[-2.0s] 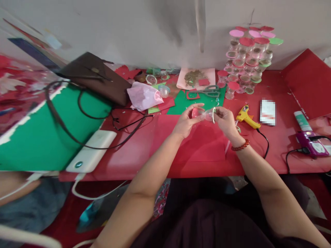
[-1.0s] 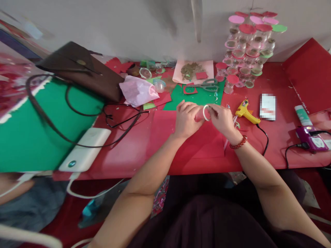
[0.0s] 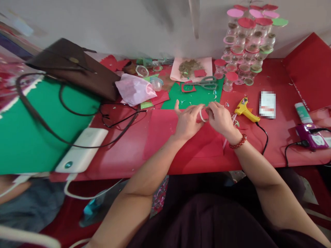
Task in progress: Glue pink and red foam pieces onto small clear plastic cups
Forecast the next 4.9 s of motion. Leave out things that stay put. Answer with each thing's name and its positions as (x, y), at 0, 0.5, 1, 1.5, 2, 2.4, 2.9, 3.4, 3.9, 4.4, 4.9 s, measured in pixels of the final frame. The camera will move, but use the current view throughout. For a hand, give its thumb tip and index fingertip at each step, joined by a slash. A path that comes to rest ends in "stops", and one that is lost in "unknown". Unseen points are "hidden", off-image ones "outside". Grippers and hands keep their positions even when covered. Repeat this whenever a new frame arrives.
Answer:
clear plastic cup with red foam: (199, 116) (199, 116) (194, 112) (194, 113) (189, 110) (191, 108) (189, 105) (191, 109) (195, 110) (200, 113) (190, 108)
clear plastic cup with white rim: (204, 114) (204, 113) (199, 108) (202, 111) (186, 99) (182, 98) (182, 97) (185, 97) (195, 101) (210, 111) (214, 108)
yellow hot glue gun: (244, 110) (244, 110) (244, 110) (244, 110) (243, 109) (243, 109) (244, 108) (257, 98) (224, 94) (223, 99) (227, 98)
left hand: (207, 118)/(207, 108) (210, 117)/(206, 106) (209, 114)/(200, 99) (210, 117)/(203, 104) (195, 102)/(186, 94) (184, 95)/(184, 91) (178, 91)/(180, 88) (191, 100)/(188, 92) (201, 109)/(197, 102) (207, 120)/(204, 110) (197, 113)/(194, 104)
right hand: (208, 111)/(206, 113) (211, 98)/(215, 105) (213, 104)/(210, 105) (206, 105)/(204, 110) (238, 107)/(236, 101) (248, 117)/(248, 112) (244, 114)/(249, 105) (252, 104)/(252, 103) (216, 100)/(221, 100) (211, 110)/(216, 108) (215, 106)/(220, 107)

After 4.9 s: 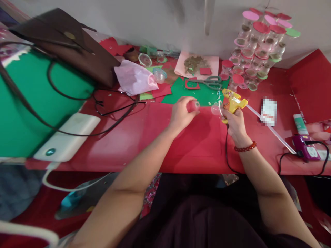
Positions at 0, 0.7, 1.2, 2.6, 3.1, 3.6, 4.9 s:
clear plastic cup with red foam: (193, 106) (189, 101) (188, 100) (190, 101) (190, 100) (188, 99) (190, 102)
yellow hot glue gun: (233, 101) (232, 100) hidden (216, 109) (218, 107) (218, 108) (216, 109)
left hand: (199, 112)/(197, 103) (197, 106)/(193, 95) (197, 106)/(191, 95) (199, 107)/(193, 97) (199, 107)/(192, 96) (197, 105)/(190, 94) (199, 107)/(193, 97)

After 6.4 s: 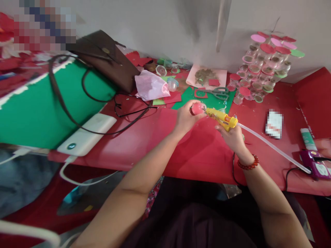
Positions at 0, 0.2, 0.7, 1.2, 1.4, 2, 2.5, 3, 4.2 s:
clear plastic cup with red foam: (198, 109) (198, 108) (197, 107) (199, 109) (199, 108) (191, 102) (195, 104) (199, 104) (202, 115)
clear plastic cup with white rim: hidden hidden hidden hidden hidden (221, 112) (221, 112) (227, 103) (212, 116)
yellow hot glue gun: (223, 118) (223, 118) (226, 117) (227, 116) (227, 116) (241, 119) (240, 121) (243, 125) (243, 125)
left hand: (206, 114)/(201, 105) (205, 113)/(200, 104) (205, 113)/(200, 103) (207, 114)/(201, 105) (207, 114)/(201, 105) (199, 105)/(190, 96) (202, 110)/(194, 101) (205, 106)/(202, 100) (204, 104)/(208, 109)
right hand: (213, 125)/(214, 122) (213, 125)/(214, 123) (216, 123)/(217, 123) (217, 121)/(217, 122) (217, 121)/(218, 122) (245, 128)/(244, 119) (238, 122)/(235, 112) (224, 105)/(227, 110) (208, 123)/(210, 101)

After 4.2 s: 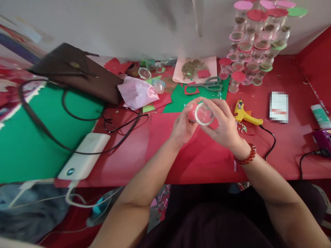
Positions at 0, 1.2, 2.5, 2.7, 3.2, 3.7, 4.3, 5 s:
clear plastic cup with red foam: (194, 114) (193, 115) (196, 116) (196, 116) (197, 116) (190, 114) (190, 116) (202, 114)
clear plastic cup with white rim: (204, 114) (202, 115) (203, 115) (203, 116) (203, 115) (202, 111) (187, 105) (203, 98)
left hand: (193, 101)/(200, 105) (192, 102)/(199, 108) (192, 104)/(197, 108) (191, 105)/(197, 107) (192, 104)/(197, 107) (187, 102)/(194, 102) (186, 106)/(194, 99) (190, 103)/(203, 106)
right hand: (201, 121)/(197, 97) (202, 123)/(196, 96) (207, 110)/(203, 111) (207, 110)/(202, 111) (206, 108)/(201, 109) (218, 102)/(207, 97) (210, 107)/(206, 107) (195, 121)/(201, 110)

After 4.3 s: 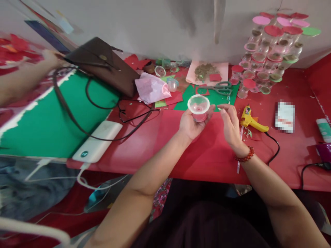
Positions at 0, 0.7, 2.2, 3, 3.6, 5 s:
clear plastic cup with red foam: (200, 116) (211, 115) (211, 115) (207, 110) (209, 115) (203, 109)
clear plastic cup with white rim: (199, 105) (214, 101) (221, 116) (218, 106) (215, 111) (208, 107)
left hand: (197, 106)/(205, 100) (201, 104)/(213, 108) (219, 120)/(214, 99) (205, 107)/(207, 99) (204, 102)/(210, 103) (205, 105)/(203, 93)
right hand: (222, 109)/(217, 109) (204, 121)/(211, 111) (230, 108)/(221, 107) (209, 119)/(223, 93) (211, 116)/(214, 102) (211, 116)/(213, 103)

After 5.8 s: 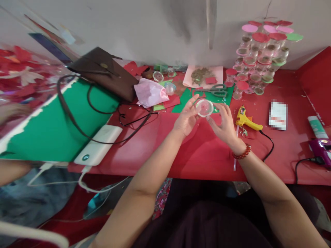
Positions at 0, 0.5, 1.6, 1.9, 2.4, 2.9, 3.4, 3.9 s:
clear plastic cup with white rim: (204, 108) (211, 109) (209, 100) (214, 105) (210, 108) (197, 101) (202, 101) (199, 98)
yellow hot glue gun: (245, 120) (245, 120) (245, 120) (245, 120) (245, 120) (245, 120) (245, 120) (254, 99)
left hand: (200, 107)/(199, 95) (203, 105)/(202, 99) (201, 105)/(199, 107) (204, 106)/(206, 108) (213, 116)/(207, 106) (205, 111)/(199, 103) (207, 112)/(199, 107) (203, 111)/(195, 106)
right hand: (208, 117)/(208, 103) (206, 117)/(211, 100) (216, 108)/(217, 103) (214, 110)/(215, 106) (209, 114)/(209, 110) (232, 108)/(229, 98) (250, 127)/(252, 120) (240, 110)/(244, 107)

